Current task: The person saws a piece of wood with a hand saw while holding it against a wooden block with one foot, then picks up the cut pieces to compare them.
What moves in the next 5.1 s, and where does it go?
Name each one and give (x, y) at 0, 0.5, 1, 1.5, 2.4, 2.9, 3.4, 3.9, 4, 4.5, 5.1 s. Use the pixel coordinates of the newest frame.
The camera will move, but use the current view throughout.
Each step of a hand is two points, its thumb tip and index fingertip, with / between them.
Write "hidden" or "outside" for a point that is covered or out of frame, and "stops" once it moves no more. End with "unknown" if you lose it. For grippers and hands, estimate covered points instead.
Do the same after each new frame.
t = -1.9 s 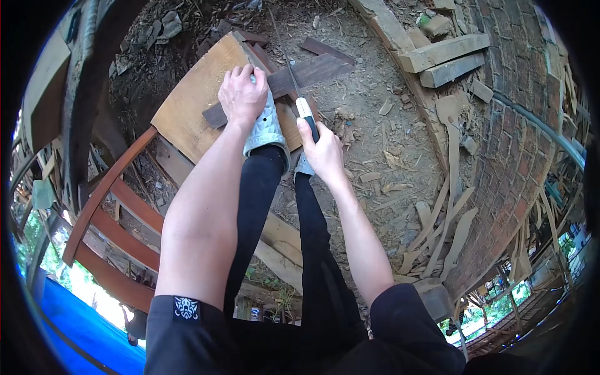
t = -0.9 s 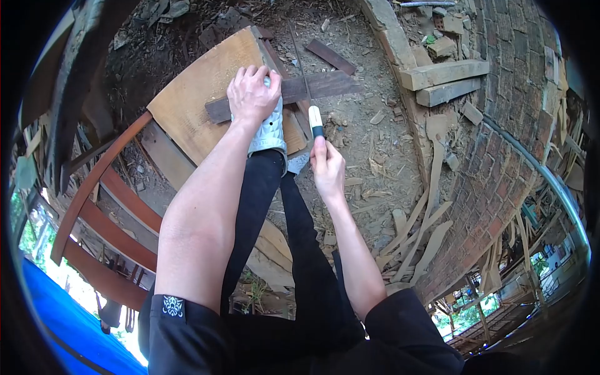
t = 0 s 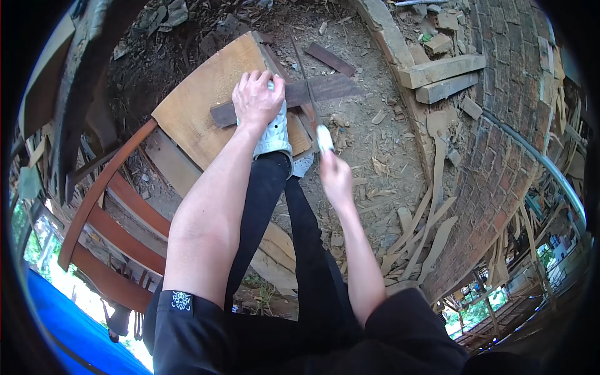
hand saw with black and white handle: (314, 111) (323, 136) (315, 112) (317, 172) (333, 174) (335, 177) (340, 176) (338, 176) (346, 177) (356, 184) (355, 196)
right hand: (324, 151)/(320, 167) (335, 187)/(331, 196) (324, 157)/(320, 168) (312, 227)/(317, 224) (341, 239)/(340, 237) (343, 238)/(343, 234) (353, 248)/(353, 249) (347, 233)/(348, 238) (358, 234)/(358, 241) (372, 250)/(371, 257) (367, 268)/(366, 275)

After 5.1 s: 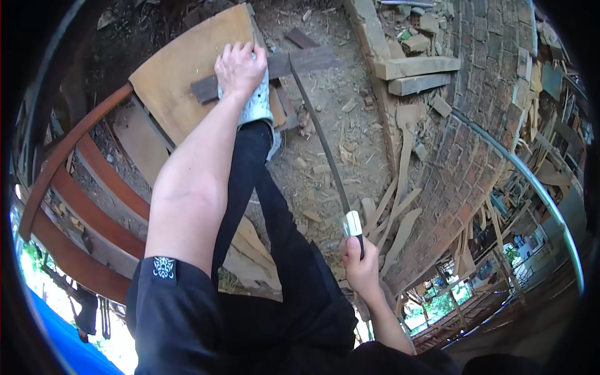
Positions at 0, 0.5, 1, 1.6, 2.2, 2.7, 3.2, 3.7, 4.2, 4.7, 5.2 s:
hand saw with black and white handle: (333, 164) (330, 166) (287, 50) (289, 59) (288, 52) (282, 39) (285, 45) (289, 54) (293, 69) (299, 74) (307, 90)
wide dark brown wooden plank: (268, 67) (269, 67) (268, 67) (266, 68) (265, 51) (262, 51) (262, 52) stops
left hand: (258, 45)/(251, 50) (256, 49)/(252, 51) (256, 46)/(252, 49) (255, 48)/(251, 51) (248, 31)/(242, 36) (247, 32)/(242, 37) (248, 32)/(242, 38) (249, 36)/(244, 42) (249, 39)/(244, 46) (249, 36)/(245, 41) (250, 35)/(245, 41)
right hand: (346, 238)/(344, 247) (346, 249)/(350, 233) (292, 72)/(297, 90) (287, 84)/(297, 107) (290, 78)/(295, 91) (288, 65)/(295, 88) (291, 74)/(294, 90) (303, 94)/(301, 107) (300, 114)/(305, 128) (312, 112)/(309, 125) (321, 139)/(319, 153)

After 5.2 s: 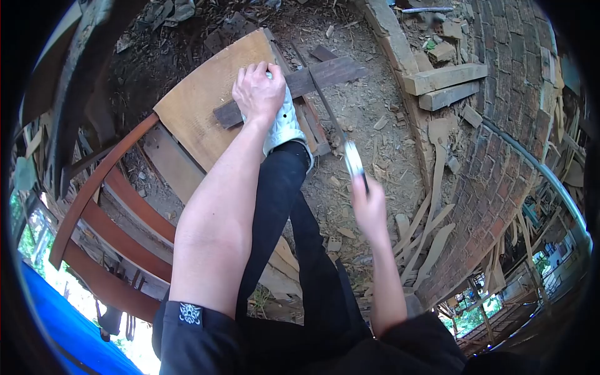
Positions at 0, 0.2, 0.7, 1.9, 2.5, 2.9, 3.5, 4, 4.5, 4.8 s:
hand saw with black and white handle: (336, 122) (321, 98) (324, 101) (331, 136) (313, 99) (319, 104) (318, 99) (394, 244) (370, 218) (371, 214)
wide dark brown wooden plank: (289, 86) (290, 86) (289, 86) (290, 87) (287, 87) (288, 89) (289, 88) (265, 102) (264, 101) (260, 94)
left hand: (271, 65)/(267, 70) (269, 65)/(265, 70) (270, 66)/(266, 73) (270, 64)/(266, 69) (268, 66)/(265, 70) (270, 67)/(266, 72) (271, 66)/(267, 71) (271, 68)/(267, 71) (302, 103)/(293, 75) (291, 90)/(278, 69)
right hand: (352, 175)/(350, 187) (328, 146)/(333, 156) (332, 149)/(336, 165) (346, 186)/(349, 200) (329, 134)/(335, 156) (333, 136)/(336, 154) (321, 125)/(325, 142) (386, 286)/(380, 295) (366, 265)/(365, 270) (357, 262)/(366, 263)

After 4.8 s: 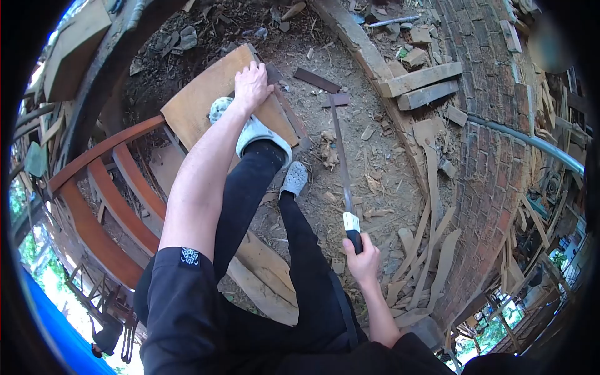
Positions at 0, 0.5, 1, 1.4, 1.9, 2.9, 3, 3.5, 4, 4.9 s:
hand saw with black and white handle: (344, 173) (268, 94) (265, 80) (232, 87) stops
wide dark brown wooden plank: (246, 92) (212, 65) (220, 99) (229, 109) (239, 128) (253, 152) (222, 176) hidden hidden (104, 367)
narrow dark reddish-brown wooden plank: (317, 81) (317, 81) (317, 81) (317, 81) (317, 81) (326, 84) (334, 84) (307, 246) outside outside
left hand: (270, 88)/(259, 71) (225, 60)/(199, 57) (233, 90)/(210, 82) (242, 96)/(217, 98) (250, 118)/(229, 122) (289, 143)/(234, 121) (267, 174)/(194, 142) unknown
right hand: (343, 239)/(354, 244) (270, 154)/(289, 149) (259, 150)/(276, 141) (259, 154)/(269, 142) (316, 77)/(322, 78) (322, 81)/(331, 70) (329, 81)/(342, 69) (306, 247)/(312, 187) outside outside/(106, 356)

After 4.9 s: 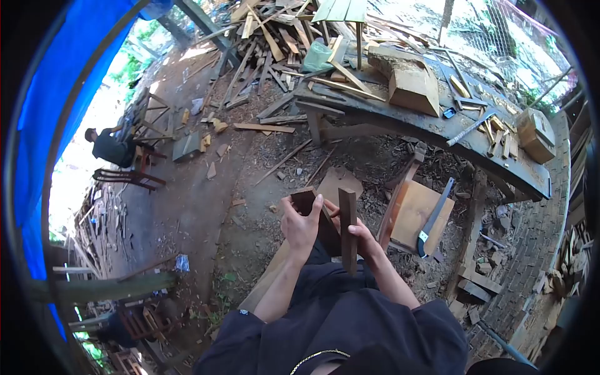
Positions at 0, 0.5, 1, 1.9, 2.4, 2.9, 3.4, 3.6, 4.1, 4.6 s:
wide dark brown wooden plank: (311, 211) (288, 143) (315, 92) (367, 44) (381, 38) (387, 30) (395, 32) (393, 37) (401, 47) (407, 41)
narrow dark reddish-brown wooden plank: (348, 230) (304, 143) (337, 87) (432, 67) (450, 108) (447, 100) (451, 91) stops
left hand: (321, 196)/(298, 196) (289, 138)/(284, 131) (316, 92)/(317, 87) (367, 40)/(364, 43) (374, 30)/(382, 39) (377, 23)/(388, 30) (388, 26)/(393, 34) (387, 29)/(392, 39) (400, 41)/(400, 46) (405, 41)/(403, 40)
right hand: (350, 229)/(331, 215) (303, 136)/(295, 134) (347, 76)/(334, 80) (426, 68)/(438, 70) (447, 103)/(457, 109) (451, 88)/(458, 94) (401, 18)/(397, 20) (404, 25)/(397, 27) (412, 38)/(411, 42) (417, 32)/(415, 33)

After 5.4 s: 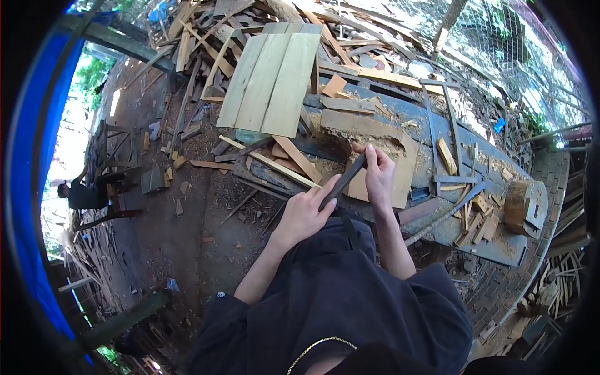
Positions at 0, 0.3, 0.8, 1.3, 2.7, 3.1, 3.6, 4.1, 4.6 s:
wide dark brown wooden plank: (341, 183) (336, 184) (348, 174) (347, 178) (346, 191) (328, 185) (335, 180) (315, 174) (322, 199)
left hand: (335, 202)/(338, 175) (334, 198)/(336, 169) (334, 196)/(345, 164) (322, 195)/(342, 168) (340, 206)/(346, 207) (319, 208)/(326, 193) (320, 198)/(324, 175) (258, 130)/(276, 136) (276, 133)/(288, 132)
right hand: (369, 146)/(357, 146) (358, 148)/(352, 140) (375, 152)/(369, 139) (379, 151)/(372, 143) (389, 152)/(376, 149) (362, 160)/(357, 153) (346, 159)/(344, 162) (340, 142)/(338, 151) (351, 182)/(351, 189)

